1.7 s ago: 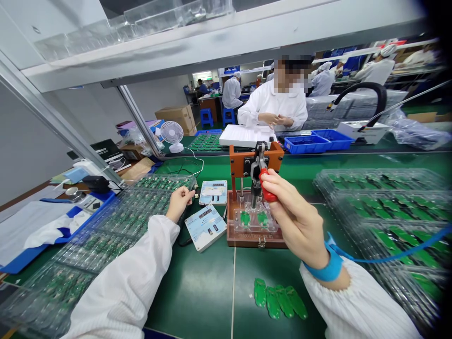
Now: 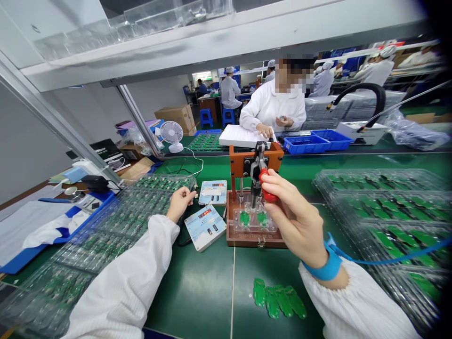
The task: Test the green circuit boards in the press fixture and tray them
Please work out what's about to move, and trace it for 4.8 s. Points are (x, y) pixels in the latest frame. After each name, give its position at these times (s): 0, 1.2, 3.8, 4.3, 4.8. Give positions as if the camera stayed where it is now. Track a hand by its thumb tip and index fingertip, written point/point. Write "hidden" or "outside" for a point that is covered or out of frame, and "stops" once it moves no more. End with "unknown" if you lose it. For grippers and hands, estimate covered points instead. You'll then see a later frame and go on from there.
red-handled press lever: (268, 186) (258, 120) stops
left hand: (197, 192)/(188, 197) (204, 195)/(204, 192) unknown
right hand: (265, 204)/(262, 183) (293, 139)/(289, 135) outside outside (304, 322)/(287, 290)

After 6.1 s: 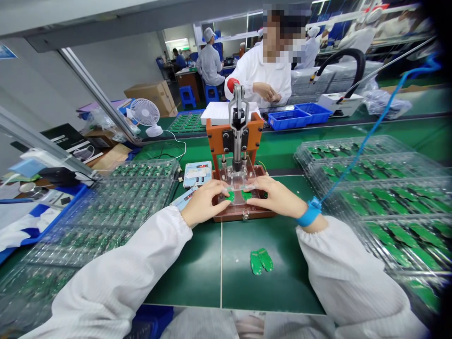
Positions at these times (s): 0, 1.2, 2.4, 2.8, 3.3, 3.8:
red-handled press lever: (233, 86) hidden (237, 148) stops
left hand: (229, 201)/(228, 199) (191, 182)/(195, 180) (199, 191)/(198, 176) (203, 209)/(202, 179) (200, 208)/(200, 177) (198, 211)/(198, 181)

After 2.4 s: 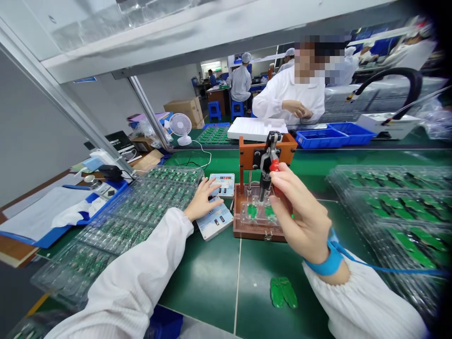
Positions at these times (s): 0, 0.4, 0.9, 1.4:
left hand: (222, 201)/(221, 186) (223, 221)/(225, 190) (221, 218)/(223, 187) (218, 222)/(221, 191)

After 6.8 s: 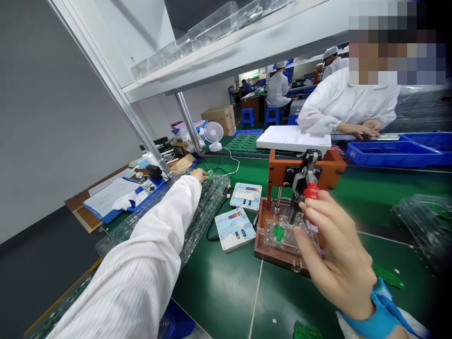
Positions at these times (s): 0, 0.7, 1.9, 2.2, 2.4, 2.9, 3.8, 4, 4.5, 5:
red-handled press lever: (311, 194) (317, 200) (317, 200) (317, 200) (317, 200) (317, 200) (317, 200) (317, 200) (318, 209) (311, 121)
bunch of green circuit boards: hidden hidden (273, 287) (276, 289) (275, 285) (290, 286) (290, 297) (290, 309) (289, 297) (289, 297)
right hand: (298, 228)/(306, 207) (311, 256)/(327, 226) (290, 300)/(282, 288) (292, 301)/(285, 294) (294, 302)/(288, 294) (302, 317)/(281, 297) (291, 313)/(289, 300) (320, 288)/(314, 271) (300, 219)/(294, 195) (313, 97)/(303, 110)

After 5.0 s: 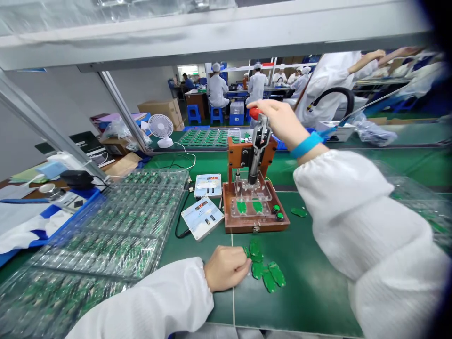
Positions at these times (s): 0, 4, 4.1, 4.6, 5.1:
green circuit board: hidden (247, 253) (247, 253) (248, 260) (247, 265)
left hand: (249, 260)/(236, 272) outside outside (241, 265)/(249, 264) (242, 276)/(248, 266)
right hand: (255, 92)/(249, 103) (370, 295)/(353, 284) (322, 297)/(308, 289) (282, 291)/(273, 273) (281, 285)/(272, 272)

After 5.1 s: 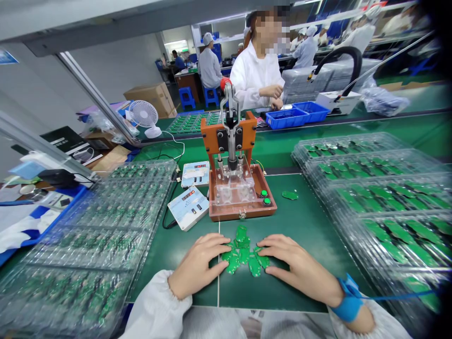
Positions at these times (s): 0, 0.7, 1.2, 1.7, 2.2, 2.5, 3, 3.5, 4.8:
red-handled press lever: (225, 85) (225, 85) (225, 85) (225, 85) (225, 88) (220, 82) (229, 149) (231, 147) (231, 146)
green circuit board: (230, 252) (225, 196) stops
green circuit board: (263, 258) (244, 193) (245, 195) (242, 193) (241, 193) (241, 193) (241, 193) hidden hidden
left hand: (226, 262)/(232, 252) (228, 199)/(228, 193) (227, 200)/(229, 196) (229, 204)/(231, 198) (251, 234)/(254, 230) (251, 232)/(254, 230) (253, 231)/(255, 230) (206, 191)/(210, 190) (194, 212)/(194, 181)
right hand: (263, 268)/(257, 257) (243, 197)/(240, 187) (242, 200)/(239, 193) (250, 190)/(245, 182) (227, 52)/(221, 73) (219, 52)/(196, 17) (232, 173)/(217, 152) (229, 180)/(221, 155) (231, 180)/(223, 153)

